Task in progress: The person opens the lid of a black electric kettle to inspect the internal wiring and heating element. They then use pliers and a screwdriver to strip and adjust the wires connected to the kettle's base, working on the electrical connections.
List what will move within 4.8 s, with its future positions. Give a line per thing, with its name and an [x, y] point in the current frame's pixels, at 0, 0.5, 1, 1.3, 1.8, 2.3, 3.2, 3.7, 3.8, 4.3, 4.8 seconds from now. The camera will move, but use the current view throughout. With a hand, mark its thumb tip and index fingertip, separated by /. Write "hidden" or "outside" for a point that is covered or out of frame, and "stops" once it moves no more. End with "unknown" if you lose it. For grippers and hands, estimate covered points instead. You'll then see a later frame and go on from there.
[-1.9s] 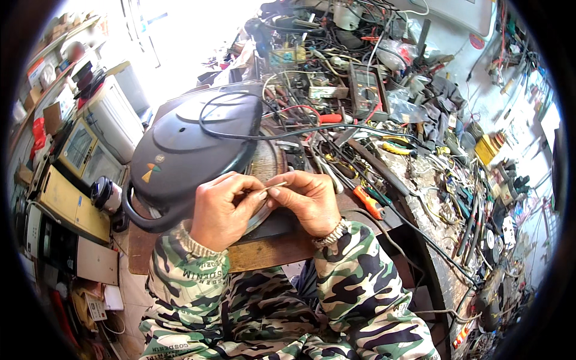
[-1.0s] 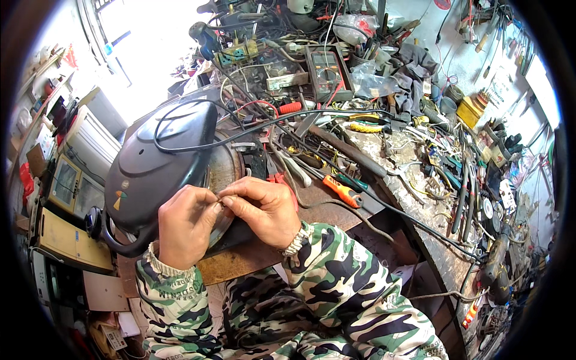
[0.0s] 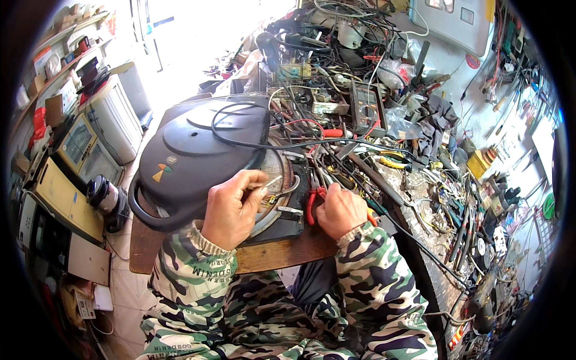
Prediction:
red-handled needle-nose pliers: [315, 194] [369, 191] [334, 210] [312, 212] [311, 212] [315, 211] [298, 219] [311, 217] [309, 217] [316, 213] [314, 215]
thin appliance wire with stripped end: [270, 183] [275, 184] [277, 186] [280, 188] [280, 189] [283, 188] [274, 192] [282, 193] stops
left hand: [262, 191]/[261, 182] [267, 190]/[265, 187] [267, 193]/[271, 184] [270, 196]/[274, 186] [272, 197]/[272, 190] [276, 195]/[274, 189] [267, 196]/[266, 193] [273, 199]/[270, 196] [271, 199]/[269, 197] stops
right hand: [321, 203]/[330, 200] [356, 199]/[353, 207] [327, 221]/[329, 219] [313, 220]/[320, 218] [312, 219]/[322, 222] [316, 217]/[326, 222] [302, 224]/[311, 227] [308, 221]/[318, 225] [307, 222]/[317, 226] [312, 218]/[320, 221] [311, 220]/[321, 225]

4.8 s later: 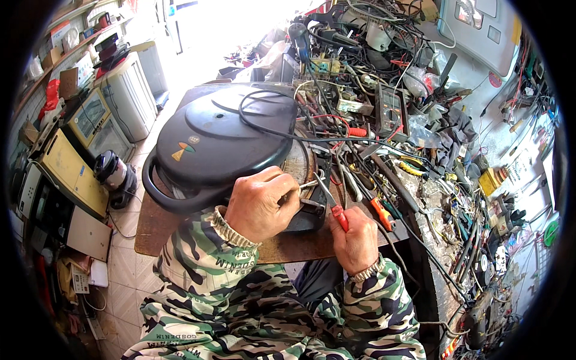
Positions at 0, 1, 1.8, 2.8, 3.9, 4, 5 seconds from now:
red-handled needle-nose pliers: [337, 211] [331, 223] [346, 211] [360, 177] [370, 185] stops
left hand: [292, 191]/[292, 187] [305, 190]/[305, 184] [305, 198]/[305, 189] [303, 191]/[301, 183] [292, 182]/[294, 176] [292, 180]/[294, 173] [297, 191]/[297, 185]
right hand: [331, 216]/[339, 222] [326, 232]/[329, 242] [343, 220]/[351, 215] [360, 185]/[371, 180] [323, 173]/[319, 165] [322, 176]/[317, 170] [310, 191]/[312, 187]

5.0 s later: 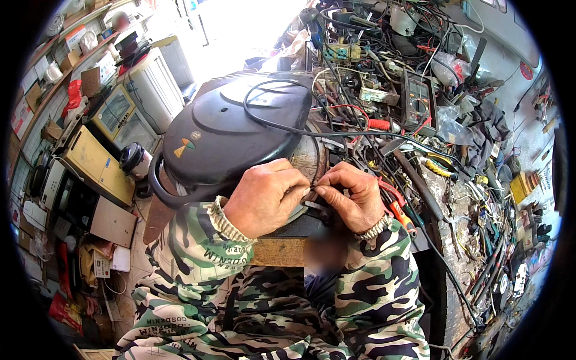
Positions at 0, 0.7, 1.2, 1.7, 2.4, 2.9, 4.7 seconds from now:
right hand: [318, 191]/[321, 187] [319, 190]/[322, 192] [319, 190]/[320, 175] [318, 190]/[320, 190] [308, 195]/[315, 173] [308, 189]/[312, 186] [339, 174]/[331, 172]

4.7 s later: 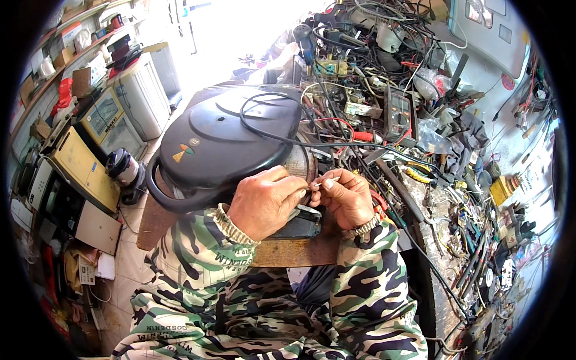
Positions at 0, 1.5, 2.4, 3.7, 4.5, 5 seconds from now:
thin appliance wire with stripped end: [311, 185] [285, 188] [281, 191] [286, 194] [291, 197] [290, 199]
left hand: [299, 192]/[302, 184] [273, 185]/[276, 183] [268, 193]/[273, 188] [277, 195]/[282, 187] [285, 197]/[288, 194] [284, 202]/[287, 197]
right hand: [328, 180]/[321, 178] outside/[294, 331] [464, 216]/[464, 214] [316, 202]/[320, 199] [295, 203]/[294, 194] [297, 204]/[300, 199]

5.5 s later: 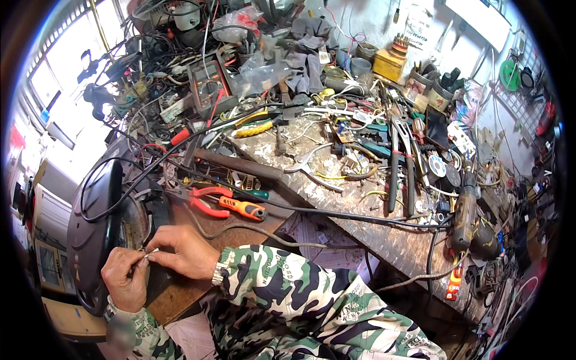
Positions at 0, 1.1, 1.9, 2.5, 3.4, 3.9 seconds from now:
thin appliance wire with stripped end: [145, 256] [149, 242] [157, 239] [156, 241] [148, 248] [144, 250]
short white insulating sleeve: [152, 252] [170, 224] [169, 225] [167, 227] [163, 238] [153, 244]
left hand: [143, 260]/[140, 255] [146, 255]/[143, 246] [154, 252]/[152, 244] [154, 252]/[152, 246] [145, 253]/[141, 241] [143, 256]/[131, 237]
right hand: [153, 256]/[150, 248] [171, 227]/[163, 215] [169, 225]/[166, 220] [167, 227]/[165, 222] [164, 242]/[160, 235] [156, 247]/[151, 240]

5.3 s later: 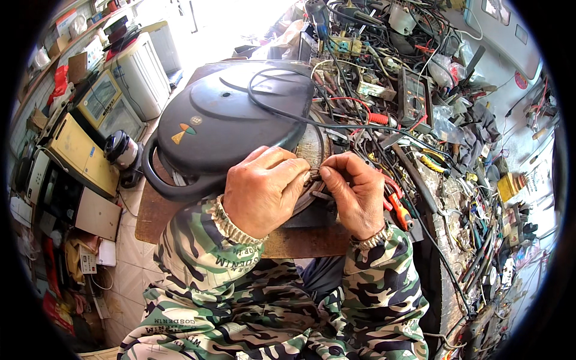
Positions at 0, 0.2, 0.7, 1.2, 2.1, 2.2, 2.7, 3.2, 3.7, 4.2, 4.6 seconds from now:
thin appliance wire with stripped end: [311, 175] [307, 179] [304, 173] [300, 166] [308, 175] [306, 175] [299, 177] [300, 174] [300, 171] [302, 169] hidden
left hand: [302, 172]/[303, 163] [292, 164]/[295, 155] [291, 159]/[291, 149] [303, 172]/[298, 162] [302, 177]/[301, 171] [302, 175]/[301, 170] [296, 174]/[292, 171] [297, 178]/[298, 171] [290, 173]/[297, 169] [291, 171]/[295, 166] [296, 178]/[300, 175]
right hand: [320, 172]/[323, 167] [317, 183]/[323, 174] [313, 190]/[305, 181] [323, 174]/[322, 167] [324, 186]/[331, 174] [334, 183]/[338, 172] [333, 187]/[337, 171] [329, 187]/[336, 173] [368, 232]/[373, 226] [410, 281]/[418, 277] [452, 288]/[460, 285]

